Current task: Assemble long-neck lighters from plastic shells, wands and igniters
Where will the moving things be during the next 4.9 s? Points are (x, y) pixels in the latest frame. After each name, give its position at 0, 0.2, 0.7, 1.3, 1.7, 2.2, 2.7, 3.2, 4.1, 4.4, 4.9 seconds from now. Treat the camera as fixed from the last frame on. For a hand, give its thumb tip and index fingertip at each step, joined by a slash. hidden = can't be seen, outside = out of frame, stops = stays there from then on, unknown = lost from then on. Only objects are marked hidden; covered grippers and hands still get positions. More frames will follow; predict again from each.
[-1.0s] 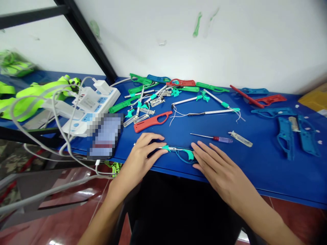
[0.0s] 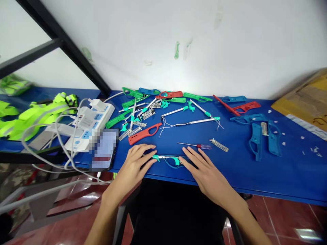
clear lighter fuel tank: (220, 145) (220, 145) (219, 145) (204, 155) (200, 159) (209, 161) (189, 157) hidden hidden hidden hidden
blue lighter body with wand: (172, 160) (172, 160) (177, 162) (177, 162) (184, 161) (179, 160) (176, 161) stops
left hand: (154, 160)/(159, 152) (153, 162)/(159, 150) (167, 150)/(171, 143) (157, 145)/(161, 143) (181, 163)/(185, 158) (186, 168)/(181, 157) (186, 168)/(180, 159) (185, 170)/(178, 156) (184, 169)/(175, 158) (184, 169)/(175, 158) (184, 166)/(175, 157)
right hand: (196, 169)/(178, 157) (194, 169)/(178, 157) (222, 146)/(220, 141) (212, 159)/(205, 150) (205, 164)/(196, 157) (204, 158)/(204, 165) (184, 158)/(184, 159) (182, 157)/(182, 155) (184, 156)/(185, 155) (184, 158)/(182, 157) (181, 158)/(181, 157)

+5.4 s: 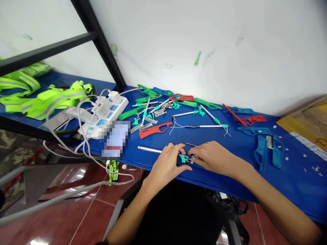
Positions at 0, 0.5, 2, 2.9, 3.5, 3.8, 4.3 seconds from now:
clear lighter fuel tank: (195, 159) hidden hidden (201, 156) (200, 160) (196, 160) hidden
left hand: (190, 169)/(186, 147) (191, 169)/(186, 149) (193, 170)/(186, 151) (188, 157)/(190, 155) (188, 171)/(189, 160) stops

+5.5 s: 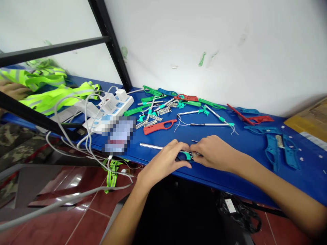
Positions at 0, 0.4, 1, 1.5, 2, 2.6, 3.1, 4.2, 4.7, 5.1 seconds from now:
clear lighter fuel tank: (197, 154) (199, 148) (213, 134) (203, 149) hidden hidden hidden hidden (208, 139) (198, 137)
left hand: (192, 167)/(190, 152) (192, 156)/(193, 149) (190, 145)/(194, 146) (188, 142)/(192, 144) (189, 143)/(193, 146) (187, 145)/(192, 146) (186, 147)/(190, 148) (184, 142)/(187, 138) (185, 143)/(190, 143) (185, 143)/(188, 145)
right hand: (194, 154)/(195, 155) (193, 151)/(191, 148) (208, 134)/(200, 138) (195, 152)/(191, 149) (194, 151)/(193, 154) (193, 148)/(193, 151) (192, 150)/(192, 150) (188, 147)/(187, 146) (208, 131)/(197, 134) (197, 132)/(194, 138)

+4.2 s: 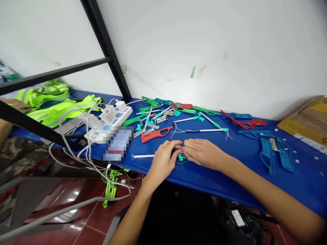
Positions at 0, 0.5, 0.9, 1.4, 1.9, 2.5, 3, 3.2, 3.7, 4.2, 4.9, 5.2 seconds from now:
clear lighter fuel tank: hidden (201, 145) (192, 143) (192, 145) (192, 145) (191, 149) (191, 146) (191, 146) (192, 145) (192, 146) (194, 148) (194, 155)
left hand: (180, 149)/(183, 144) (181, 150)/(186, 149) (181, 150)/(183, 151) (181, 151)/(182, 152) (181, 151)/(182, 153) (181, 152)/(182, 154) (181, 149)/(182, 151) (181, 149)/(182, 153) (182, 150)/(184, 151) (183, 152)/(185, 152) (183, 153)/(185, 141) (179, 168)/(181, 149)
right hand: (184, 153)/(183, 153) (200, 137)/(191, 140) (190, 138)/(189, 144) (191, 143)/(189, 147) (190, 143)/(189, 147) (188, 149)/(186, 150) (189, 145)/(186, 147) (189, 146)/(185, 148) (191, 147)/(186, 146) (189, 146)/(186, 148) (193, 151)/(189, 147) (196, 157)/(192, 153)

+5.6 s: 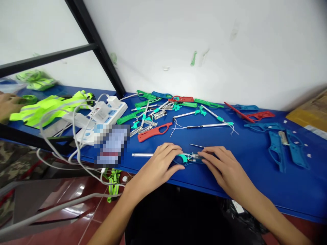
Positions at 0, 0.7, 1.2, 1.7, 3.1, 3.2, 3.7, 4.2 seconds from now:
left hand: (185, 168)/(186, 155) (185, 168)/(188, 156) (185, 167)/(189, 156) (185, 168)/(185, 156) (180, 167)/(182, 156) (180, 167)/(182, 155) (178, 161)/(179, 148) (174, 159)/(177, 152)
right hand: (205, 159)/(198, 154) (202, 166)/(196, 149) (202, 169)/(191, 157) (199, 171)/(191, 160) (209, 173)/(188, 161) (209, 173)/(188, 160) (203, 171)/(191, 159) (194, 171)/(186, 156)

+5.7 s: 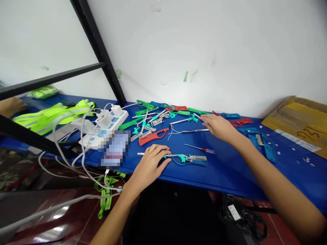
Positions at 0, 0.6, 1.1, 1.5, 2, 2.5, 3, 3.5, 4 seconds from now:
blue shell cover half: (230, 116) (230, 116) (230, 116) (229, 117) (226, 105) (196, 153) (188, 153) (189, 155) (185, 158)
green shell half: (197, 112) (198, 113) (198, 118) (213, 123) stops
left hand: (171, 159)/(172, 155) (170, 159)/(171, 154) (170, 158)/(171, 155) (170, 158)/(171, 155) (170, 158)/(172, 154) (173, 160)/(174, 154) (179, 165)/(178, 147) (182, 166)/(182, 146) (176, 160)/(178, 153)
right hand: (203, 124)/(198, 120) (195, 116)/(197, 112) (200, 115)/(200, 114) (225, 118)/(227, 114) (229, 107)/(225, 103) (200, 162)/(194, 148) (199, 160)/(194, 146) (196, 161)/(190, 151) (192, 164)/(186, 155)

